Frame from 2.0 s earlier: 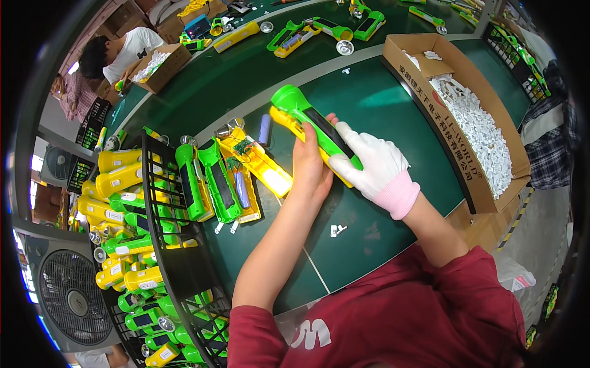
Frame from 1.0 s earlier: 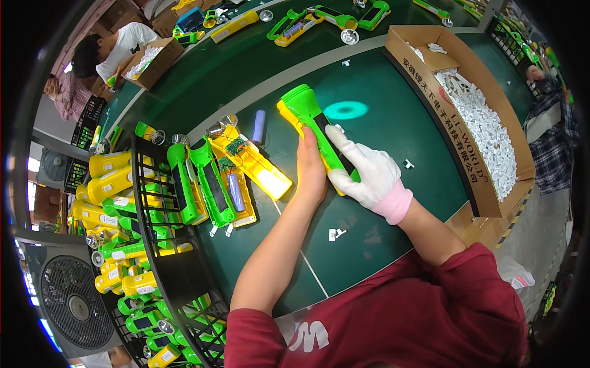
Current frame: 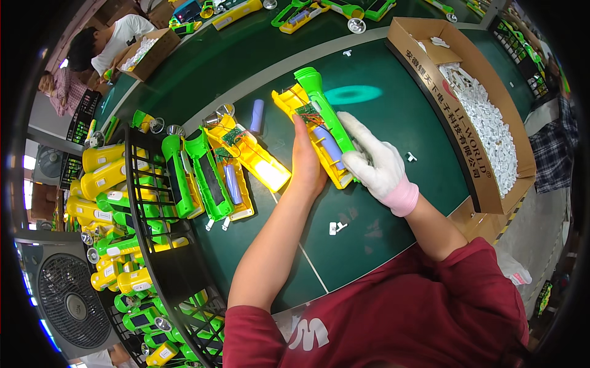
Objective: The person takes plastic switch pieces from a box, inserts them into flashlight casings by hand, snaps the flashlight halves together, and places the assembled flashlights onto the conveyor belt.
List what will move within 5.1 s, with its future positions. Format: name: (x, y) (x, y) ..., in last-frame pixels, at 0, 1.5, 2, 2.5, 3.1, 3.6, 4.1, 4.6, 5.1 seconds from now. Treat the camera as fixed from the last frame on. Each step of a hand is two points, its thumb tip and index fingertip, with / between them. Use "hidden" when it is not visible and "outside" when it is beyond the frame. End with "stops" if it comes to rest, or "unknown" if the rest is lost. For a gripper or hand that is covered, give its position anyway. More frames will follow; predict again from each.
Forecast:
green and yellow flashlight casing: (320, 129) (321, 133) (325, 130) (331, 130) (330, 128) (342, 126) (342, 128) stops
small white ribbed switch piece: hidden hidden hidden hidden (369, 154) (359, 130) (351, 110) hidden hidden
left hand: (290, 116)/(323, 111) (334, 134)/(324, 118) (341, 138)/(329, 111) (345, 145)/(329, 112) (341, 146)/(337, 112) (345, 131)/(328, 98) (357, 138)/(321, 100) stops
right hand: (350, 156)/(345, 120) (475, 122)/(475, 115) (478, 117)/(477, 114) (487, 110)/(481, 104) (383, 152)/(381, 146) (355, 143)/(352, 136) (359, 114)/(354, 106) (350, 115)/(352, 103) (342, 107)/(339, 91)

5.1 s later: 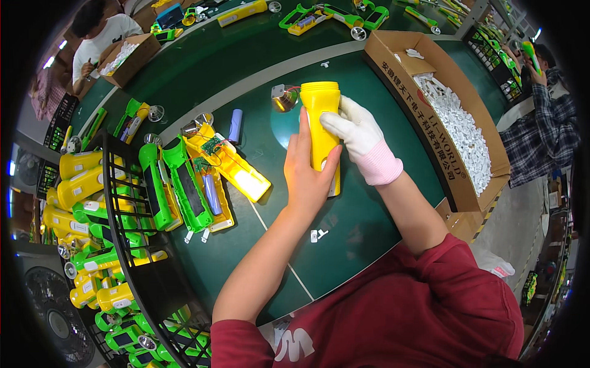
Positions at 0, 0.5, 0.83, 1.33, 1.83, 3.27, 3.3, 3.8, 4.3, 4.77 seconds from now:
white oval plastic switch piece: hidden hidden hidden hidden hidden (356, 146) (352, 149) (334, 146) (330, 141) (327, 137)
left hand: (335, 149)/(303, 109) (332, 148)/(299, 108) (330, 148)/(297, 108) (332, 149)/(301, 108) (321, 143)/(311, 119) (331, 149)/(326, 121) (333, 149)/(328, 121) (330, 147)/(324, 123) (336, 149)/(330, 131) (335, 153)/(334, 136)
right hand: (322, 116)/(318, 101) (321, 108)/(317, 104) (320, 114)/(316, 104) (323, 110)/(317, 101) (343, 153)/(351, 127) (374, 141)/(354, 130) (367, 144)/(349, 134) (342, 144)/(335, 128) (333, 132)/(323, 126) (333, 140)/(328, 139)

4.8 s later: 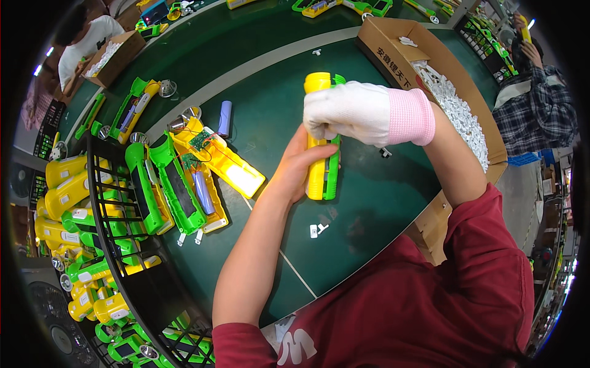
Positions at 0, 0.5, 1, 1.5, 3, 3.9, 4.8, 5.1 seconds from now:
green and yellow flashlight casing: (323, 138) (318, 147) (325, 147) (320, 143) (381, 145) (340, 121) (335, 32) (280, 11)
small white ribbed switch piece: hidden hidden hidden hidden (369, 149) (323, 118) hidden hidden
white oval plastic switch piece: (323, 126) (319, 120) (325, 133) (319, 132) (350, 139) hidden hidden hidden
left hand: (332, 143)/(329, 125) (323, 129)/(332, 126) (331, 134)/(337, 134) (327, 133)/(329, 128) (363, 183)/(356, 148) (339, 153)/(331, 130) (312, 147)/(290, 122) (312, 153)/(298, 130)
right hand: (330, 130)/(325, 129) (327, 117)/(309, 76) (323, 102)/(319, 101) (328, 94)/(344, 74) (388, 90)/(365, 104) (354, 116)/(365, 110) (319, 58)/(339, 57) (268, 25)/(282, 26)

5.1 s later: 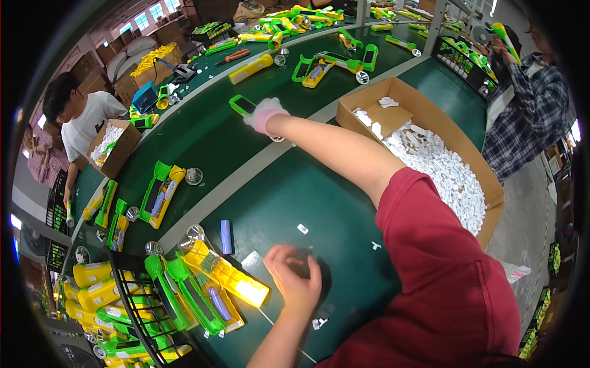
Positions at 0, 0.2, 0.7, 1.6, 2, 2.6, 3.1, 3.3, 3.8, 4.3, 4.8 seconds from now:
green and yellow flashlight casing: (254, 113) (265, 105) stops
green and yellow flashlight casing: (312, 71) (312, 71) (309, 64) (266, 168) (269, 258) (278, 255) (272, 254) (271, 259) (274, 259) (273, 262) (277, 264)
left hand: (306, 259)/(288, 247) (307, 262)/(292, 251) (306, 264)/(296, 252) (260, 244)/(279, 223) (255, 241)/(286, 223) (269, 235)/(290, 221) (272, 233)/(287, 221) (257, 236)/(285, 220) (264, 238)/(290, 225) (276, 241)/(291, 228) (291, 242)/(296, 231)
right hand: (248, 120)/(262, 117) (269, 82)/(285, 79) (310, 65)/(326, 63) (278, 195)/(289, 164) (291, 274)/(296, 231) (295, 248)/(299, 226) (293, 265)/(292, 222) (294, 268)/(287, 229) (298, 272)/(287, 239) (298, 272)/(286, 240) (304, 273)/(293, 240)

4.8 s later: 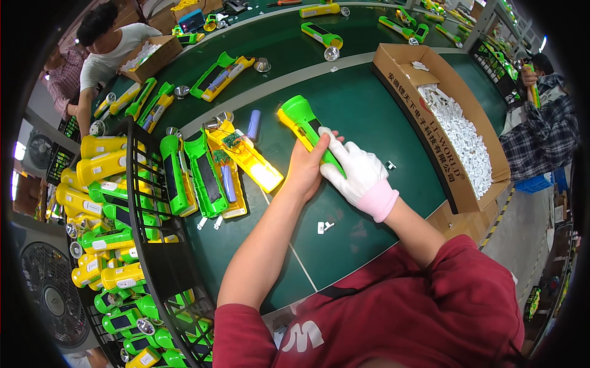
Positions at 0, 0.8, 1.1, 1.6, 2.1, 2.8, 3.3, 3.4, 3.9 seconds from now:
green and yellow flashlight casing: (311, 138) (334, 169) (332, 167) (332, 167) (331, 165) (330, 163) stops
left hand: (324, 132)/(328, 131) (344, 178)/(342, 147) (340, 173)/(336, 144) (339, 175)/(337, 142) (338, 174)/(333, 143) (340, 174)/(337, 146) (342, 173)/(339, 151) unknown
right hand: (328, 168)/(326, 131) (319, 127)/(337, 115) (317, 126)/(335, 116) (314, 125)/(336, 117) (314, 125)/(336, 116) (337, 135)/(357, 123) (524, 132)/(539, 123) (517, 135)/(533, 127) (453, 139)/(464, 125)

